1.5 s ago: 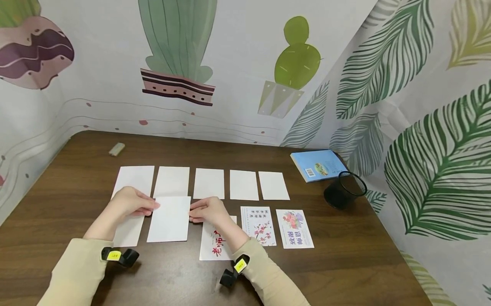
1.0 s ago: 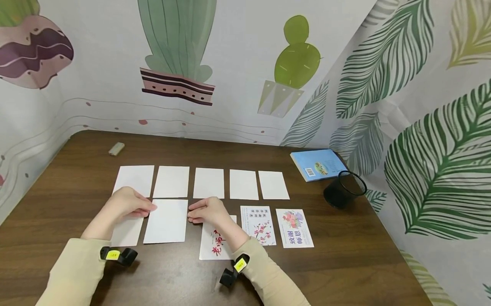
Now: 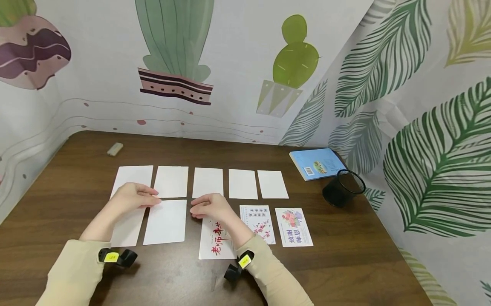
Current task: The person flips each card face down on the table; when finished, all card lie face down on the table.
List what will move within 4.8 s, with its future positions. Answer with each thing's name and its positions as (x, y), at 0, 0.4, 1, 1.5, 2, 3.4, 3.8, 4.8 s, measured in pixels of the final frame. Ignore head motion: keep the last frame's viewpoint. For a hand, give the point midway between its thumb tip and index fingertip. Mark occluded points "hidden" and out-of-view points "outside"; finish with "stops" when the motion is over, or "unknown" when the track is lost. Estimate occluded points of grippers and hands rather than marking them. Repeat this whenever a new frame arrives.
card with red calligraphy: (218, 236) (218, 236) (218, 236) (217, 236) (218, 235) (216, 205) (217, 189) (211, 185)
left hand: (159, 200) (186, 198) (214, 217) (216, 230) (216, 231) (210, 195) (216, 185) (216, 184)
right hand: (191, 208) (220, 201) (231, 213) (230, 215) (230, 213) (228, 203) (227, 189) (211, 188)

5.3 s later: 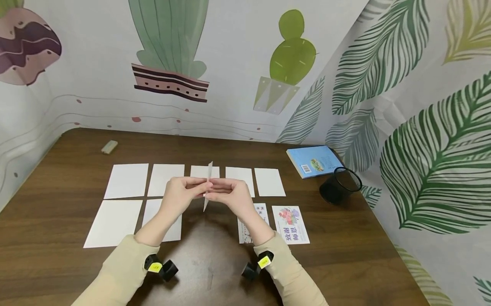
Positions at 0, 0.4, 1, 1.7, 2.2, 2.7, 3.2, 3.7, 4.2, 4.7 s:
card with red calligraphy: (208, 186) (210, 184) (212, 189) (207, 208) (205, 216) stops
left hand: (209, 182) (202, 179) (199, 182) (192, 192) (191, 202) (190, 204) (189, 205) (198, 199) (225, 199) (246, 212)
right hand: (208, 188) (220, 182) (230, 180) (223, 197) (221, 206) (221, 207) (220, 209) (227, 203) (261, 197) (269, 204)

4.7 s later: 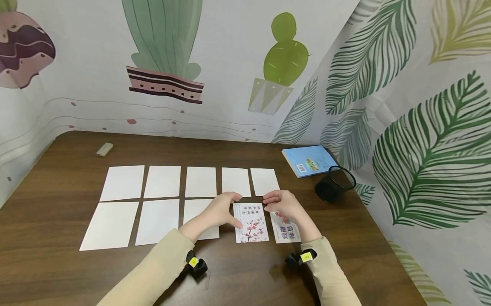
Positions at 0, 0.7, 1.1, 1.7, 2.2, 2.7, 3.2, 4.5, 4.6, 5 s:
card with plum blossom branch: (251, 223) (251, 222) (252, 221) (252, 218) (252, 213) (245, 198) (242, 194) (234, 191) (235, 191) (236, 187)
left hand: (243, 212) (245, 219) (245, 219) (246, 216) (246, 209) (249, 193) (248, 190) (238, 183) (237, 182) (228, 179)
right hand: (265, 203) (263, 205) (263, 201) (258, 211) (257, 209) (253, 196) (247, 193) (237, 190) (237, 190) (249, 187)

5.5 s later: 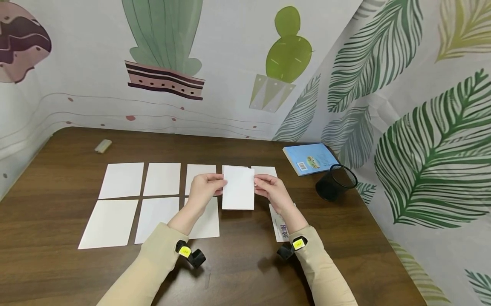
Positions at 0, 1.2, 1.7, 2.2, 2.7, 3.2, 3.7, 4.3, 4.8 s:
card with plum blossom branch: (239, 188) (241, 215) stops
left hand: (226, 180) (225, 204) (225, 207) (225, 206) (226, 204) (245, 200) (266, 204) (284, 216) (282, 219)
right hand: (255, 180) (254, 204) (253, 207) (252, 207) (255, 206) (275, 198) (297, 201) (297, 205) (296, 205)

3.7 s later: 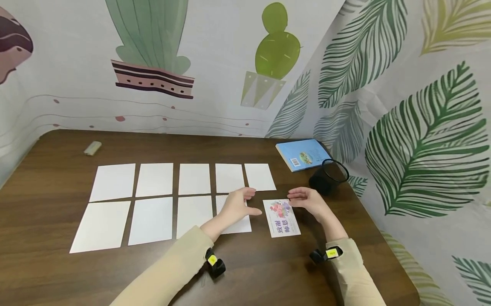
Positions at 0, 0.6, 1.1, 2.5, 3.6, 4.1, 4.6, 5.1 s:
card with bouquet and purple text: (282, 218) (282, 217) (282, 217) (285, 215) (271, 185) (269, 184) (270, 188) (271, 192)
left hand: (260, 201) (278, 212) (276, 216) (276, 215) (280, 184) (278, 181) (274, 183) (263, 185)
right hand: (290, 197) (290, 201) (289, 201) (289, 211) (278, 186) (271, 188) (273, 188) (286, 183)

